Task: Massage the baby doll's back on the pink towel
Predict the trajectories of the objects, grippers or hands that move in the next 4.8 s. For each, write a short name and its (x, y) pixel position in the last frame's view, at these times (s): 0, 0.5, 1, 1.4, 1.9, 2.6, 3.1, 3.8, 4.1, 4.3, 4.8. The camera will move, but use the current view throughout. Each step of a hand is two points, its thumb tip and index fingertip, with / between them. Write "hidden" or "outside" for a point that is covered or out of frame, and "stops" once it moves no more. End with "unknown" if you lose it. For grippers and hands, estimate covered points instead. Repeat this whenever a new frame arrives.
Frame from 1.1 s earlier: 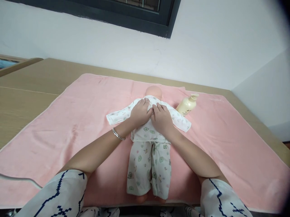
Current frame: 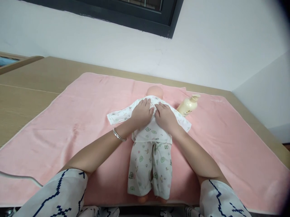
left hand: (152, 108)/(151, 100) (152, 108)/(151, 100) (151, 107)/(149, 100) (152, 108)/(152, 101) (150, 107)/(151, 101) (150, 108)/(151, 101) (152, 108)/(153, 102) (184, 87)/(187, 90) (178, 83)/(185, 88) (166, 87)/(171, 88) (148, 88)/(157, 86)
right hand: (157, 111)/(154, 105) (155, 111)/(154, 104) (154, 114)/(154, 105) (156, 109)/(154, 101) (157, 108)/(156, 98) (157, 107)/(156, 99) (159, 116)/(155, 106) (196, 96)/(189, 94) (188, 99)/(188, 93) (189, 97)/(188, 95) (191, 95)/(188, 97)

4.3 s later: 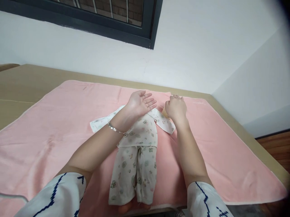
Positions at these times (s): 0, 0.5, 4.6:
left hand: (146, 93)/(152, 94) (123, 95)/(135, 93) unknown

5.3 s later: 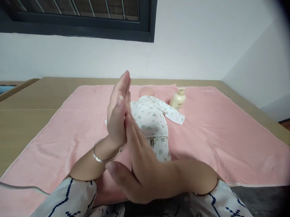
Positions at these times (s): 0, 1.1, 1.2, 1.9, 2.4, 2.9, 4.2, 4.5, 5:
baby doll in white patterned pajamas: (150, 133) (152, 137) (152, 137) (152, 137) (152, 139) (152, 138) (150, 136) stops
left hand: (124, 98)/(130, 74) (139, 105)/(141, 100) (139, 105)/(141, 100) (141, 105)/(144, 102) (140, 106)/(143, 102) (140, 107)/(142, 102) (139, 106)/(142, 102) (139, 107)/(142, 103) (142, 108)/(142, 101)
right hand: (108, 167)/(126, 114) (146, 108)/(150, 100) (145, 111)/(146, 103) (146, 109)/(145, 101) (146, 110)/(144, 102) (146, 110)/(145, 102) (144, 110)/(141, 104) (143, 115)/(142, 106) (148, 109)/(149, 103)

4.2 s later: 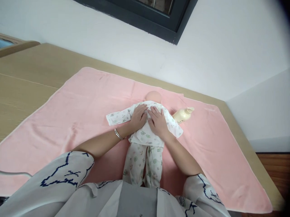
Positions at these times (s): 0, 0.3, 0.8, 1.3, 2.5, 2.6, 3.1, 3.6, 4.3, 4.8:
left hand: (146, 112)/(149, 108) (145, 112)/(149, 109) (148, 114)/(149, 106) (149, 111)/(149, 104) (151, 116)/(151, 110) (150, 114)/(149, 107) (150, 114)/(151, 107) (149, 112)/(150, 105) stops
right hand: (149, 118)/(148, 110) (147, 122)/(148, 112) (154, 117)/(155, 110) (154, 118)/(154, 110) (155, 114)/(157, 107) (154, 117)/(156, 109) (155, 116)/(156, 109) (155, 113)/(156, 106) (153, 117)/(154, 110) (154, 115)/(154, 109)

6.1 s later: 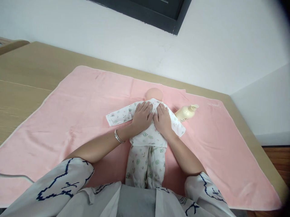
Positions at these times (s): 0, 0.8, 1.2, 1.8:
left hand: (151, 113)/(152, 105) (153, 119)/(156, 111) (153, 118)/(155, 110) (151, 114)/(152, 106)

